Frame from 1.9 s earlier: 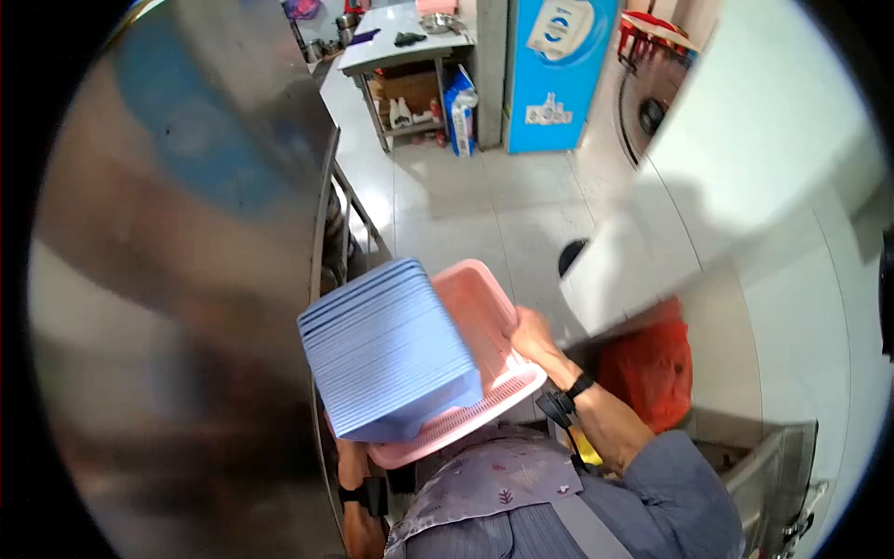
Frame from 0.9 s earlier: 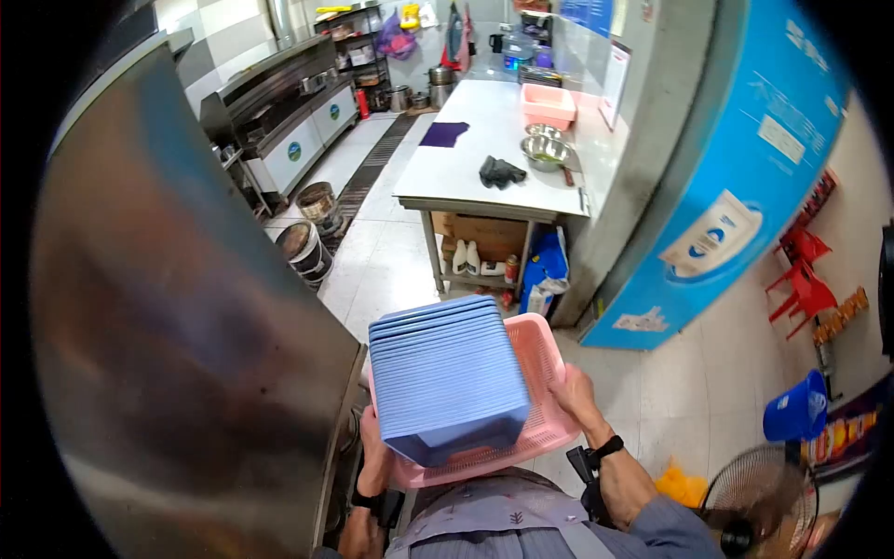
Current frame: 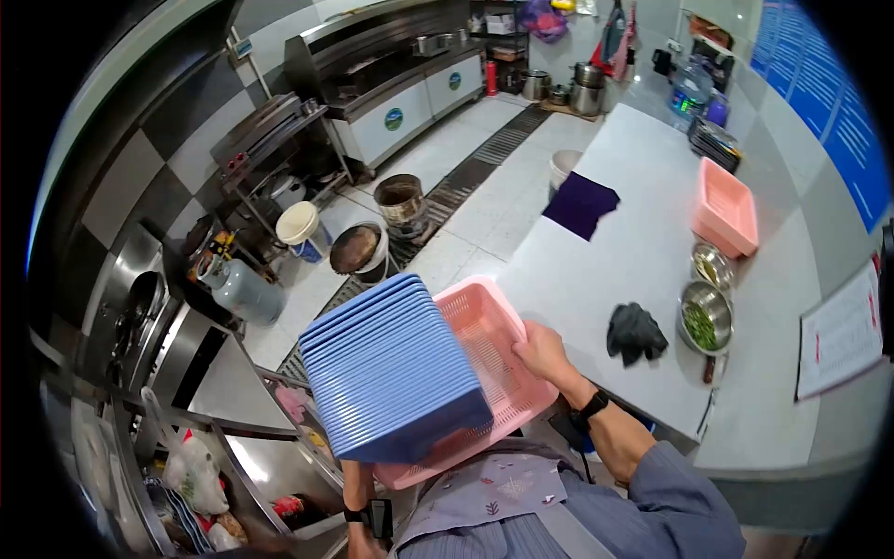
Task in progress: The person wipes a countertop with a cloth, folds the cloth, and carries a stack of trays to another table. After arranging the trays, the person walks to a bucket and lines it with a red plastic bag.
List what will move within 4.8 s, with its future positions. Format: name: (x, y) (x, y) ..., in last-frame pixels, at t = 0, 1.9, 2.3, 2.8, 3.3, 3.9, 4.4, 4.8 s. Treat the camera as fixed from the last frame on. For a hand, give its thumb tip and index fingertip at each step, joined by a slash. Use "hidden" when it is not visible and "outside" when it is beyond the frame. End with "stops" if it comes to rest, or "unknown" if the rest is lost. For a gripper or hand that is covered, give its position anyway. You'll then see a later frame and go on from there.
stack of blue plastic trays: (391, 370) (570, 101) (622, 127) (647, 139) (653, 115) (655, 101) (652, 89) (650, 106)
pink perforated plastic basket: (489, 380) (566, 138) (604, 156) (620, 160) (633, 149) stops
right hand: (518, 339)/(518, 331) (584, 137)/(588, 144) (614, 161)/(617, 167) (637, 163)/(638, 172) unknown

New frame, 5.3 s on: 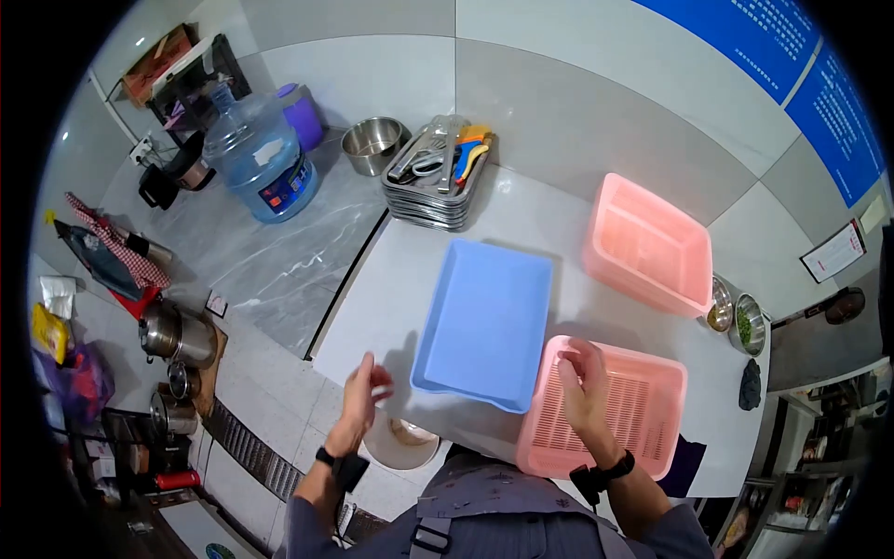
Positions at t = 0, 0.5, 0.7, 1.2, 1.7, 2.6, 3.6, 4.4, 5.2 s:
stack of blue plastic trays: (485, 324) (497, 307) (509, 291) (521, 241) (519, 188) stops
pink perforated plastic basket: (608, 414) (608, 414) (608, 414) (608, 414) (608, 414) (604, 410) (651, 239) stops
stack of pink plastic baskets: (648, 246) (648, 246) (648, 246) (648, 246) (648, 246) (648, 246) (648, 246) (620, 270) (618, 266)
left hand: (372, 352)/(389, 366) (451, 361)/(465, 361) (474, 344)/(488, 348) (511, 281)/(513, 292) (499, 211)/(499, 234) (551, 417)/(548, 415) (544, 350)/(541, 339) (503, 395)/(496, 387) (552, 412)/(550, 406)
right hand: (562, 359)/(570, 340) (572, 392)/(573, 379) (587, 392)/(584, 383) (604, 404)/(602, 399) (624, 421)/(625, 416) (666, 454)/(666, 453) (736, 344)/(731, 340) (693, 279)/(692, 284) (699, 417)/(718, 413)

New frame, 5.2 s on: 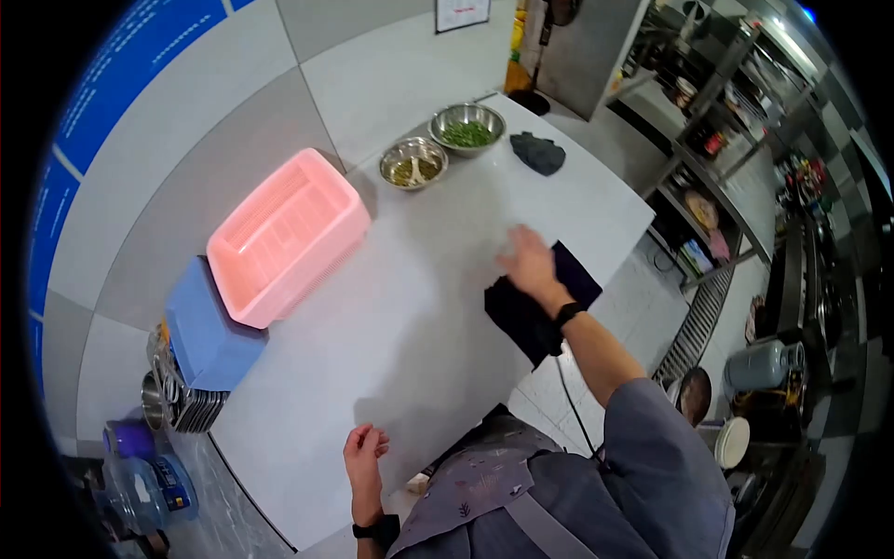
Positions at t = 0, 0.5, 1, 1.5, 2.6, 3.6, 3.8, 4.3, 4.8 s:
dark purple cloth: (538, 307) (445, 379) (530, 303) (518, 320) (504, 334) (480, 337) stops
left hand: (373, 428)/(372, 422) (418, 412)/(414, 404) (488, 374)/(473, 357) (517, 375)/(508, 349) (517, 386)/(485, 350) (636, 381)/(611, 379) (623, 449)/(599, 463) (626, 554)/(629, 555) outside
right hand: (495, 256)/(509, 228) (422, 402)/(413, 366) (525, 302)/(520, 273) (546, 311)/(541, 282) (579, 331)/(563, 301) (660, 309)/(646, 302) (642, 328)/(625, 321) (582, 468)/(564, 462) outside

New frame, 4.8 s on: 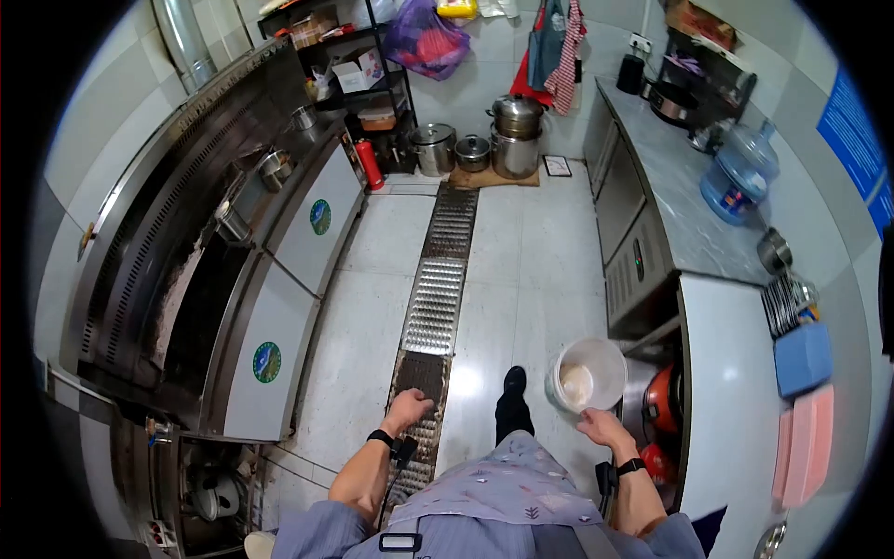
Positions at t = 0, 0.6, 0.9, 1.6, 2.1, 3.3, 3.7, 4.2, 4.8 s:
red plastic bag: (436, 48) (436, 48) (436, 48) (436, 48) (436, 48) (436, 48) (436, 48) (436, 48) (448, 32)
left hand: (429, 399)/(420, 396) (408, 319)/(404, 320) (415, 235)/(411, 240) (464, 146)/(461, 151) (446, 133)/(446, 140) (455, 98)/(451, 104) (458, 60)/(468, 63) (448, 47)/(451, 47) (449, 41)/(446, 42)
right hand: (578, 422)/(584, 410) (546, 215)/(547, 213) (552, 169)/(554, 171) (547, 101)/(546, 104) (519, 72)/(519, 73) (501, 94)/(500, 94) (470, 59)/(468, 58) (462, 29)/(459, 28) (459, 20)/(456, 18)

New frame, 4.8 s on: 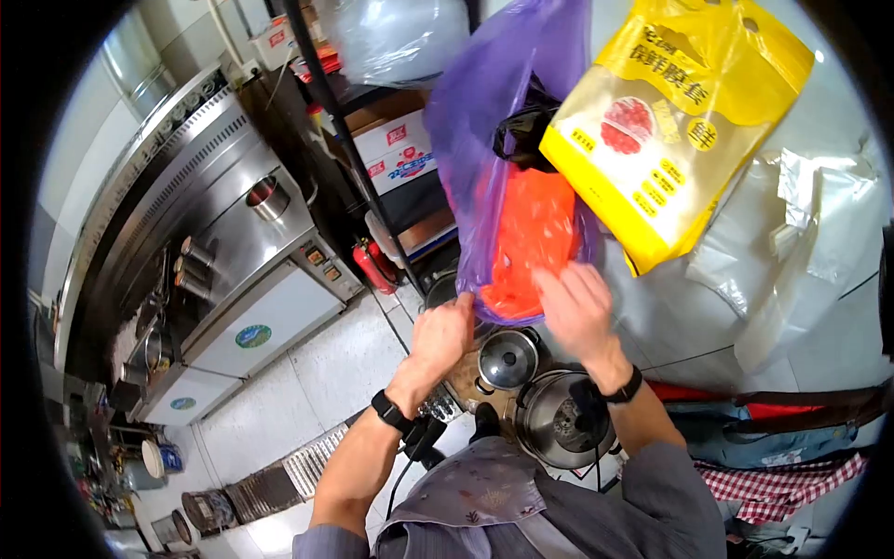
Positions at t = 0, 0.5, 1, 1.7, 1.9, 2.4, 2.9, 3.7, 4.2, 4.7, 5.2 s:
red plastic bag: (531, 240) (384, 393) (234, 500) (223, 555) (212, 556) outside outside outside hidden hidden hidden
left hand: (471, 311)/(467, 301) (405, 439)/(410, 411) (263, 519)/(268, 520) outside outside outside outside outside unknown
right hand: (547, 284)/(542, 269) (372, 537)/(339, 545) (182, 503)/(186, 502) (170, 527)/(171, 528) (171, 541)/(172, 542) (163, 550)/(163, 551) outside unknown

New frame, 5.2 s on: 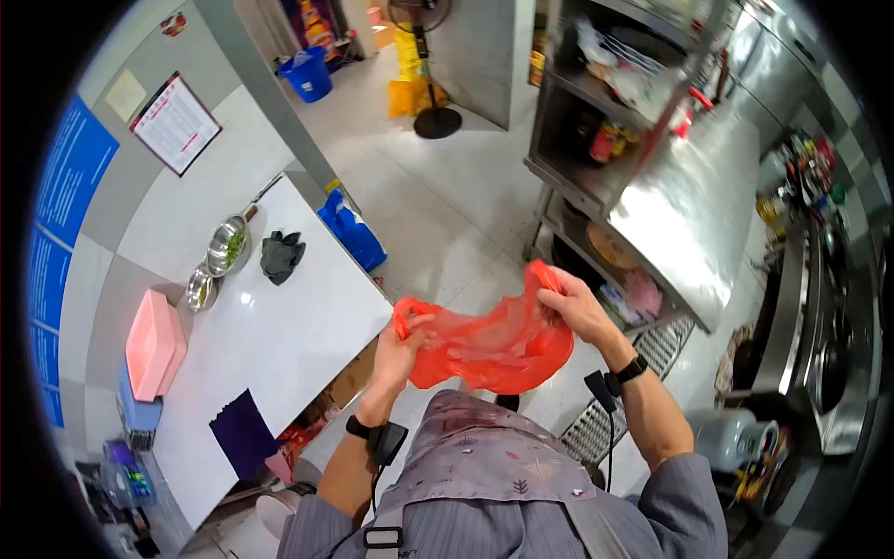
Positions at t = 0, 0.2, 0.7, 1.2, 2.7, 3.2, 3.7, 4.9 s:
red plastic bag: (486, 342) (467, 260) (383, 134) (356, 85) (559, 31) (601, 27) (619, 23) (655, 20)
left hand: (422, 330)/(423, 310) (401, 290)/(396, 270) (344, 174)/(340, 170) (322, 110)/(304, 104) (551, 21)/(554, 28) (589, 20)/(590, 23) (606, 16)/(606, 17) (643, 18)/(644, 20)
right hand: (541, 292)/(531, 281) (498, 192)/(489, 168) (412, 91)/(405, 79) (400, 59)/(397, 46) (585, 32)/(587, 35) (616, 27)/(618, 29) (639, 25)/(640, 28) (666, 18)/(668, 19)

